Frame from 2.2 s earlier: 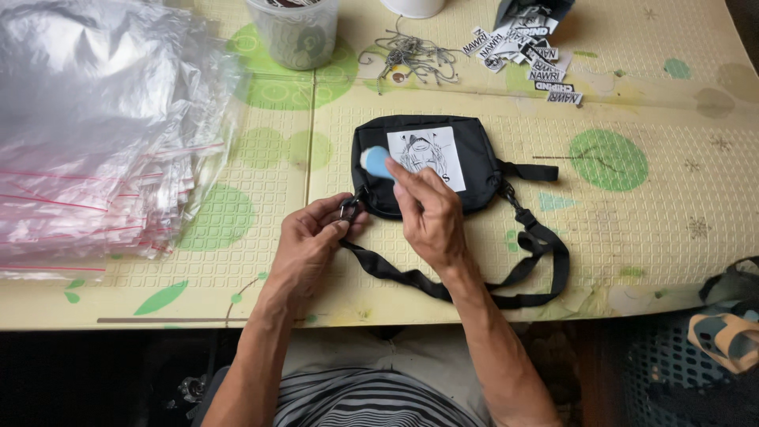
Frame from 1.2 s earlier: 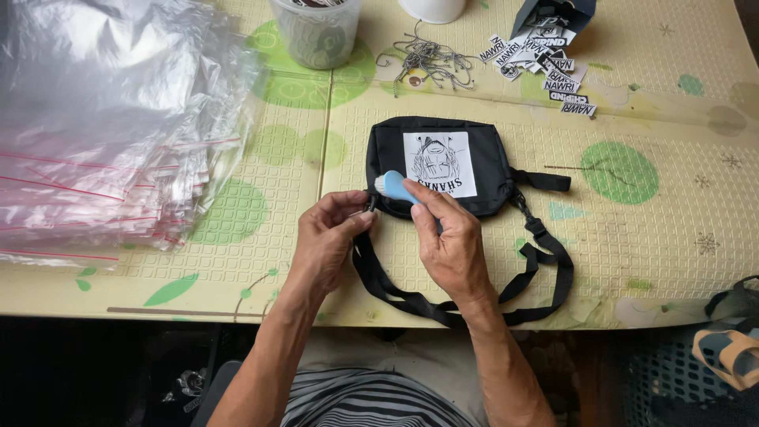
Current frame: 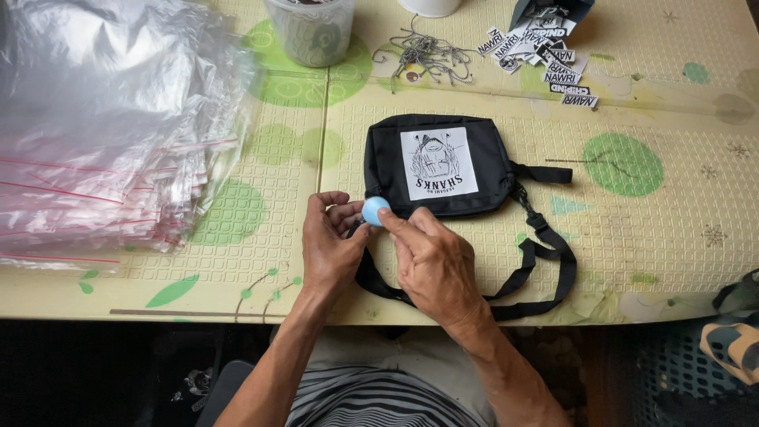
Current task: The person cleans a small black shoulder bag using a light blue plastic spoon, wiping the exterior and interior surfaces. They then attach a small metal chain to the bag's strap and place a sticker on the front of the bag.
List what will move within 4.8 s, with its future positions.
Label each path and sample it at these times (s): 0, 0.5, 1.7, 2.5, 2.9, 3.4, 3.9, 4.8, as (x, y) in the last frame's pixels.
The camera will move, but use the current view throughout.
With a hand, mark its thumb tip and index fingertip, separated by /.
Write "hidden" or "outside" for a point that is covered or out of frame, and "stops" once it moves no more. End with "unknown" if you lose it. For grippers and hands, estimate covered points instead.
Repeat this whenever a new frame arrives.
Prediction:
light blue spoon-shaped brush: (393, 224) (399, 217) (399, 231) (412, 225) (385, 217) (399, 208) (569, 221) (539, 237)
left hand: (376, 224)/(346, 197) (376, 225)/(341, 194) (359, 227)/(354, 199) (346, 211)/(354, 201) (351, 214)/(360, 207) (344, 212)/(352, 204) (449, 218)/(449, 203) (462, 209)/(475, 213)
right hand: (399, 234)/(378, 216) (405, 225)/(386, 203) (402, 241)/(384, 225) (417, 236)/(404, 211) (388, 224)/(371, 202) (403, 214)/(387, 191) (540, 235)/(560, 236) (545, 250)/(540, 220)

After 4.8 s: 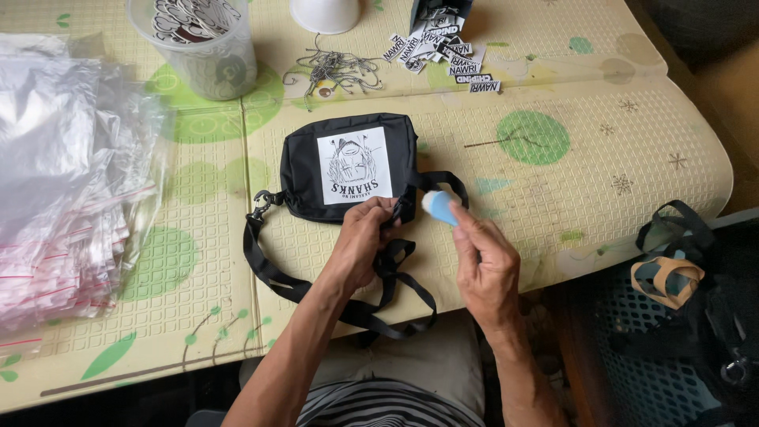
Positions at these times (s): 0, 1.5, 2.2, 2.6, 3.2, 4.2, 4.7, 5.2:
black shoulder bag with white patch and strap: (351, 167) (348, 167) (349, 169) (350, 171) (351, 172) (351, 183) (349, 178) (344, 178)
light blue spoon-shaped brush: (455, 222) (419, 223) (429, 234) (446, 225) (460, 220) (458, 239) (444, 230) (451, 220)
left hand: (388, 209)/(401, 211) (390, 208)/(395, 210) (414, 235)/(410, 204) (416, 236)/(409, 210) (441, 240)/(420, 229) (407, 241)/(404, 240) (422, 245)/(416, 235) (406, 245)/(408, 244)
right hand: (463, 232)/(452, 206) (424, 228)/(408, 207) (433, 237)/(420, 217) (444, 228)/(436, 206) (461, 224)/(455, 202) (460, 244)/(450, 221) (446, 232)/(433, 212) (452, 222)/(437, 204)

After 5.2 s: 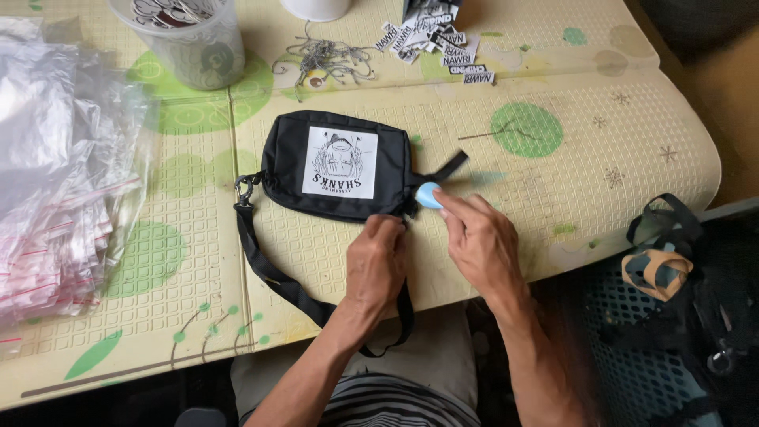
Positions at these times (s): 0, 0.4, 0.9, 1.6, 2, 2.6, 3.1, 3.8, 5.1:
black shoulder bag with white patch and strap: (337, 165) (339, 161) (346, 166) (351, 168) (350, 164) (348, 163) (346, 164) (346, 162) (371, 156)
light blue spoon-shaped brush: (446, 209) (441, 214) (439, 231) (430, 241) (464, 230) (413, 227) (429, 215) (424, 218) (506, 131)
left hand: (400, 234)/(402, 233) (399, 243)/(406, 246) (408, 245)/(409, 246) (413, 250)/(397, 239) (401, 215)/(396, 217) (379, 207)/(385, 211) (371, 201)/(377, 209) (365, 196)/(369, 202) (386, 208)/(382, 187)
right hand: (447, 211)/(432, 192) (440, 219)/(428, 202) (438, 233)/(422, 218) (434, 242)/(417, 233) (468, 238)/(459, 213) (413, 230)/(399, 210) (429, 221)/(422, 196) (421, 223)/(413, 202) (507, 143)/(512, 124)

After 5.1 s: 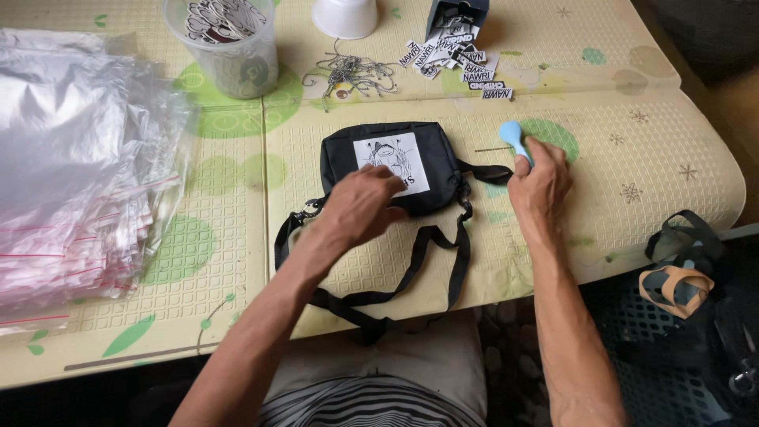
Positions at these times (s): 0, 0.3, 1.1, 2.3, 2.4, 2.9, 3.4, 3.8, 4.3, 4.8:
black shoulder bag with white patch and strap: (390, 167) (391, 169) (387, 168) (390, 169) (390, 168) (390, 169) (388, 167) (387, 168) (388, 164) (364, 153)
left hand: (403, 217)/(400, 197) (373, 196)/(368, 198) (374, 181)/(366, 186) (370, 160)/(365, 178) (368, 162)/(363, 181) (375, 186)/(364, 187) (412, 216)/(401, 195) (399, 191)/(394, 189) (400, 191)/(396, 187) (391, 187)/(388, 181)
right hand: (521, 158)/(525, 141) (439, 218)/(454, 202) (404, 210)/(420, 202) (335, 206)/(341, 206) (335, 208)/(344, 208) (389, 220)/(396, 220) (438, 219)/(448, 223) (465, 237)/(484, 228) (419, 210)/(421, 212) (420, 185)/(423, 155)

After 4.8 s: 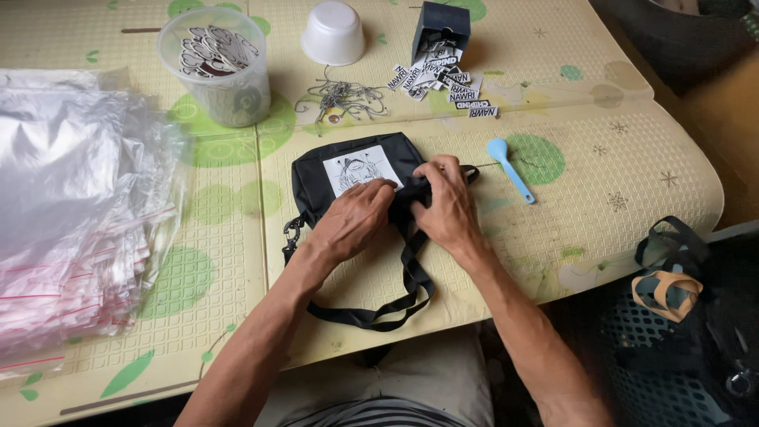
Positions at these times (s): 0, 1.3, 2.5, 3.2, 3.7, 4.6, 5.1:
left hand: (389, 209)/(385, 203) (382, 197)/(384, 186) (394, 215)/(381, 193) (393, 214)/(380, 191) (381, 202)/(382, 188) (387, 209)/(381, 198) (330, 196)/(349, 196)
right hand: (416, 206)/(418, 176) (411, 196)/(410, 167) (417, 192)/(420, 173) (418, 193)/(421, 172) (417, 195)/(418, 176) (415, 200)/(417, 174) (399, 214)/(393, 211)

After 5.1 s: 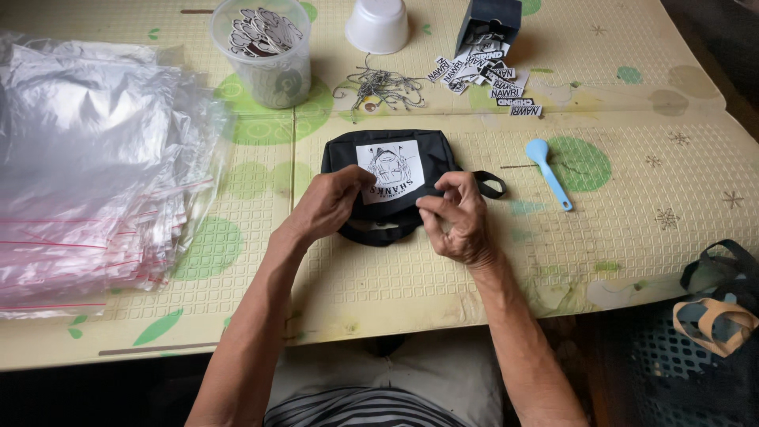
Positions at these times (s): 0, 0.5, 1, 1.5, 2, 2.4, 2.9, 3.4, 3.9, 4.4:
left hand: (356, 184)/(376, 185) (340, 181)/(359, 170) (367, 209)/(370, 199) (369, 220)/(371, 204) (374, 242)/(373, 206) (375, 212)/(373, 207) (373, 217)/(374, 207) (375, 227)/(374, 205) (374, 222)/(374, 206) (370, 216)/(370, 208)
right hand: (423, 208)/(417, 204) (408, 229)/(419, 226) (424, 205)/(442, 217) (428, 217)/(416, 208) (423, 211)/(430, 205) (433, 204)/(434, 203) (448, 217)/(432, 208) (435, 210)/(420, 218) (424, 213)/(450, 203) (446, 190)/(448, 155)

